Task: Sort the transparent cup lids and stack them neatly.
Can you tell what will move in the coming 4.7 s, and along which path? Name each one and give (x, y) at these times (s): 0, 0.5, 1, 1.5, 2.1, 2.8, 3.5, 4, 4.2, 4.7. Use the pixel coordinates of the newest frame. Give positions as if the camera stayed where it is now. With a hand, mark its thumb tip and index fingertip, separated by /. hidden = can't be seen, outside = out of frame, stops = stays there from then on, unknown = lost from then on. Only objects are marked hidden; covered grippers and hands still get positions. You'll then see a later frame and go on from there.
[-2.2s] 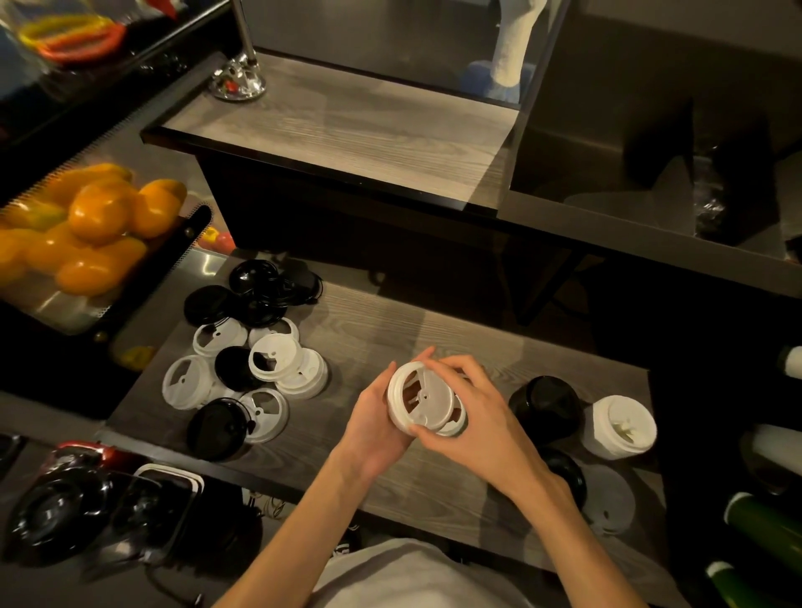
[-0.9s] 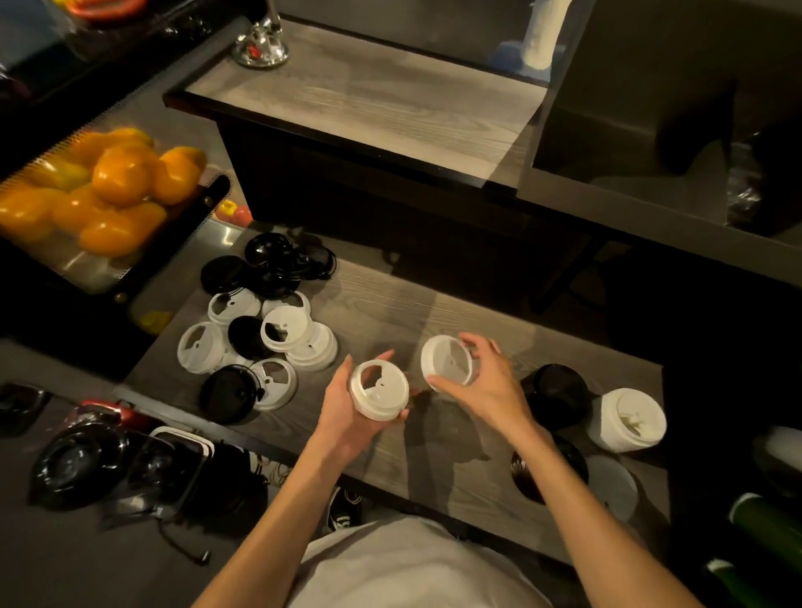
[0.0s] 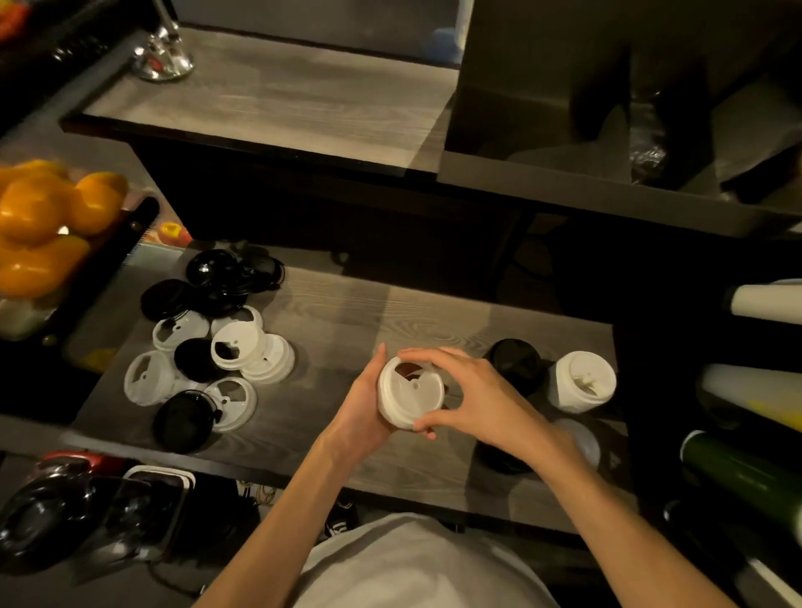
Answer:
small stack of white lids: (410, 394) (549, 369) (607, 365) (599, 369) (584, 377) stops
stack of white sip lids: (269, 359) (269, 359) (269, 359) (269, 359) (269, 359) (269, 359) (269, 359) (272, 361) (320, 361) (386, 351)
white sip lid: (237, 345) (237, 345) (237, 345) (237, 345) (237, 345) (237, 345) (237, 345) (264, 354) (312, 357) (381, 345)
black lid with tab: (184, 421) (184, 421) (184, 421) (184, 421) (184, 421) (184, 421) (195, 412) (229, 409) (258, 395) (281, 383)
left hand: (388, 344)/(433, 363) (541, 339)/(549, 351) (596, 361)/(580, 353) (590, 352)/(576, 349) (566, 357)/(559, 352) (532, 350)/(532, 342) (228, 422)/(197, 405) (234, 434)/(210, 386) (254, 423)/(243, 371) (294, 375)/(273, 358)
right hand: (413, 426)/(402, 351) (560, 384)/(572, 348) (621, 379)/(638, 366) (625, 360)/(627, 358) (612, 372)/(607, 361) (599, 349)/(605, 337) (267, 381)/(259, 331) (266, 383)/(263, 354) (313, 390)/(314, 354) (366, 371)/(377, 342)

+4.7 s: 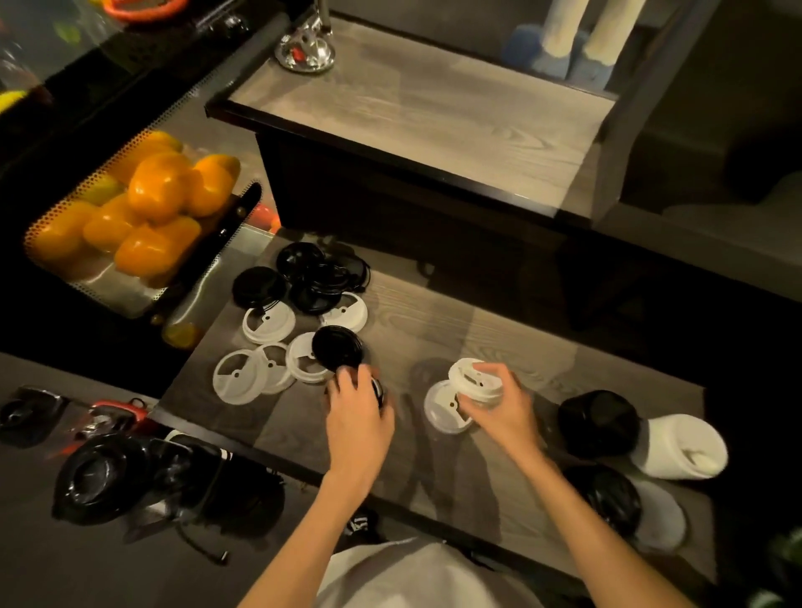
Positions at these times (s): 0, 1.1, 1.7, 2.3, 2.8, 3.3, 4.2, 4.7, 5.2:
stack of white sip lids: (476, 381) (477, 412) (390, 412) (451, 392) (488, 398) (560, 391) (708, 441) (736, 442) (703, 448)
translucent sip lid: (446, 409) hidden (446, 414) (483, 396) (512, 401) (588, 394) hidden hidden hidden
black lid with tab: (365, 394) (349, 398) stops
left hand: (389, 394)/(369, 372) (444, 388)/(482, 377) (371, 394)/(402, 390) (432, 369)/(461, 353) (474, 372)/(502, 358) (555, 365)/(568, 346) (709, 411)/(701, 412) (724, 414)/(708, 403) (685, 428)/(665, 418)
right hand: (458, 401)/(473, 373) (477, 451)/(491, 383) (455, 439)/(437, 382) (443, 403)/(473, 357) (480, 400)/(512, 368) (584, 398)/(591, 363) (756, 449)/(747, 423) (781, 454)/(775, 446) (746, 452)/(740, 446)

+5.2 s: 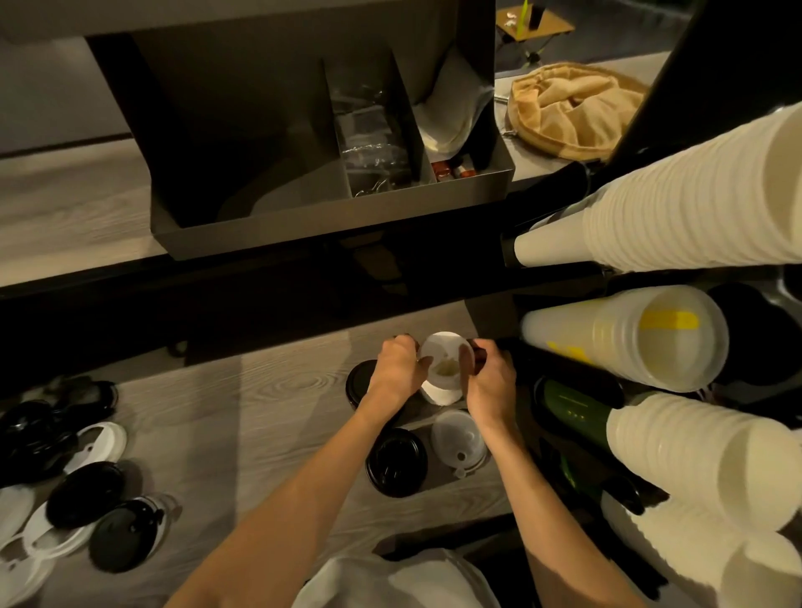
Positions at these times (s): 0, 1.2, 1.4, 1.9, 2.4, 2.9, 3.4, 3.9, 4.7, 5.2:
black lid with tab: (125, 535) (125, 535) (125, 535) (125, 535) (130, 530) (119, 502) (153, 503) (241, 499) (313, 510) (347, 530)
glossy black lid: (86, 494) (86, 494) (86, 494) (81, 500) (97, 461) (182, 440) (194, 433) (286, 444) (402, 446) (394, 459)
left hand: (426, 355)/(415, 355) (313, 407)/(313, 401) (216, 471)/(215, 469) (79, 601)/(62, 596) (149, 553)/(96, 535) (141, 525)/(91, 496) (143, 504)/(132, 468) (242, 464)/(256, 460) (307, 487)/(313, 478) (347, 501)/(358, 475)
right hand: (468, 346)/(473, 341) (380, 366)/(381, 347) (263, 431)/(261, 419) (71, 552)/(50, 484) (53, 506)/(68, 451) (143, 449)/(169, 436) (179, 455)/(198, 410) (278, 436)/(297, 403) (388, 481)/(402, 416) (401, 491)/(386, 425)

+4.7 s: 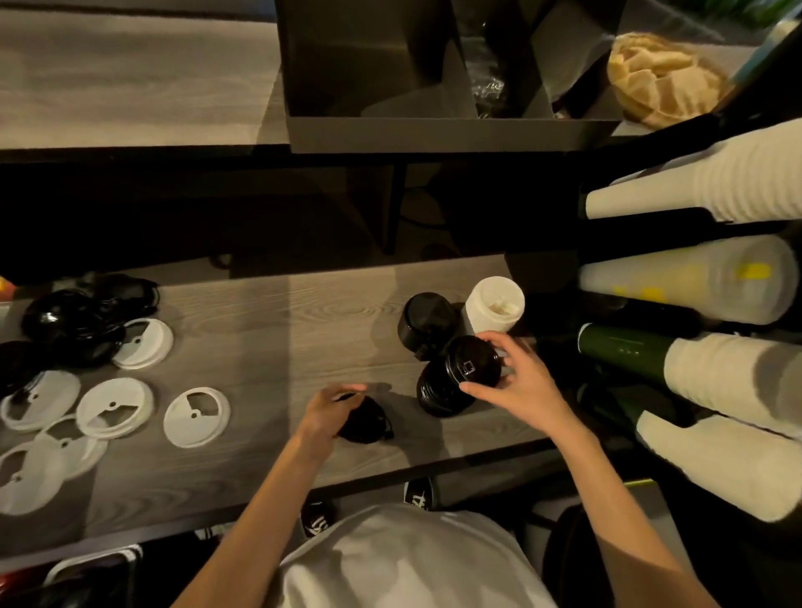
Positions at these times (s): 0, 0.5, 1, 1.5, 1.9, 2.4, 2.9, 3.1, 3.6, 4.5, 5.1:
black lid with tab: (363, 420) (400, 437) (408, 435) (396, 415) (410, 342) (436, 261) (446, 261) (443, 266) (430, 308) (426, 315) (428, 320)
glossy black lid: (472, 364) (453, 378) (450, 382) stops
left hand: (361, 398)/(367, 392) (405, 411)/(412, 392) (413, 408)/(419, 384) (391, 392)/(397, 373) (394, 352)/(387, 324) (433, 286)/(420, 262) (439, 274)/(432, 264) (427, 268)/(430, 279) (396, 359)/(395, 326) (393, 354)/(394, 325) (192, 440)/(163, 439)
right hand: (461, 390)/(473, 337) (461, 405)/(449, 347) (449, 405)/(457, 351) (449, 399)/(465, 340) (424, 361)/(440, 324) (444, 279)/(453, 224) (442, 281)/(444, 218) (441, 288)/(443, 228) (445, 329)/(417, 285) (427, 340)/(417, 283) (182, 383)/(167, 356)

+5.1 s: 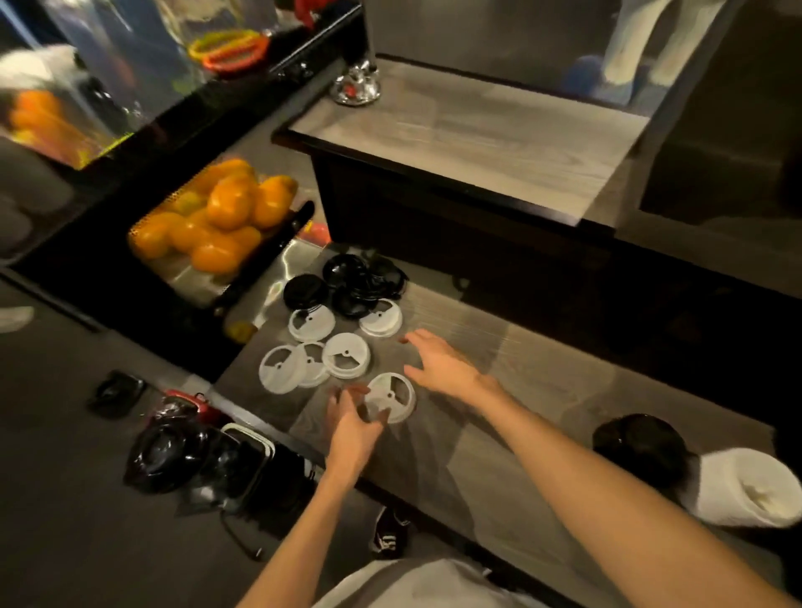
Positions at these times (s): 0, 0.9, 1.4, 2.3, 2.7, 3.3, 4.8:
translucent white sip lid: (390, 397) (398, 393) (402, 376) (481, 385) (540, 405) (730, 470) (773, 492)
white sip lid: (380, 317) (451, 370) (454, 363) (487, 385) (546, 405) (736, 471) (773, 488)
left hand: (387, 417)/(368, 402) (412, 417)/(391, 377) (400, 363)/(405, 350) (468, 364)/(502, 354) (526, 384)/(558, 368) (708, 423)/(735, 426) (740, 464)/(733, 451)
right hand: (405, 370)/(402, 342) (429, 380)/(467, 352) (430, 373)/(466, 341) (451, 387)/(508, 364) (513, 403)/(567, 383) (693, 492)/(766, 441) (801, 484)/outside

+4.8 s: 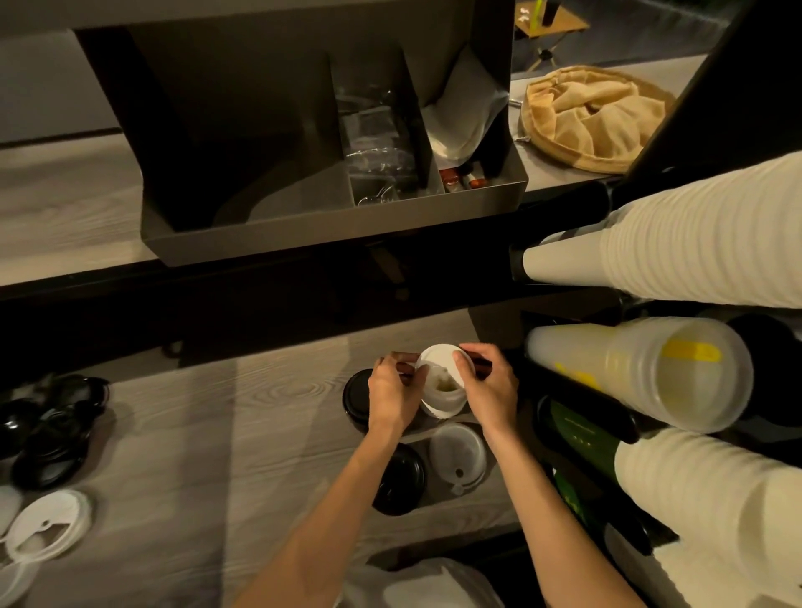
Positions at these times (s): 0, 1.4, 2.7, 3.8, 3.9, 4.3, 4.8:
translucent white sip lid: (444, 376) hidden (425, 384) stops
white sip lid: (444, 372) hidden (427, 380) stops
white sip lid: outside outside (156, 476) (185, 470) (185, 470) (197, 484) (196, 483)
translucent sip lid: hidden outside (119, 528) (116, 519) (117, 519) (114, 533) (114, 533)
white sip lid: (48, 525) (48, 525) (188, 482) (227, 495) (223, 488) (245, 508) (249, 509)
black lid with tab: outside outside outside outside outside (215, 425) (186, 442)
left hand: (424, 367)/(417, 360) outside (151, 538)/(128, 486) (154, 530)/(135, 462) (162, 526)/(138, 461) (175, 465)/(201, 414) (148, 490)/(147, 439)
right hand: (458, 355)/(463, 350) (45, 491)/outside (168, 524)/(165, 457) (212, 532)/(193, 463) (206, 523)/(192, 460) (247, 535)/(212, 474) (242, 541)/(202, 475)

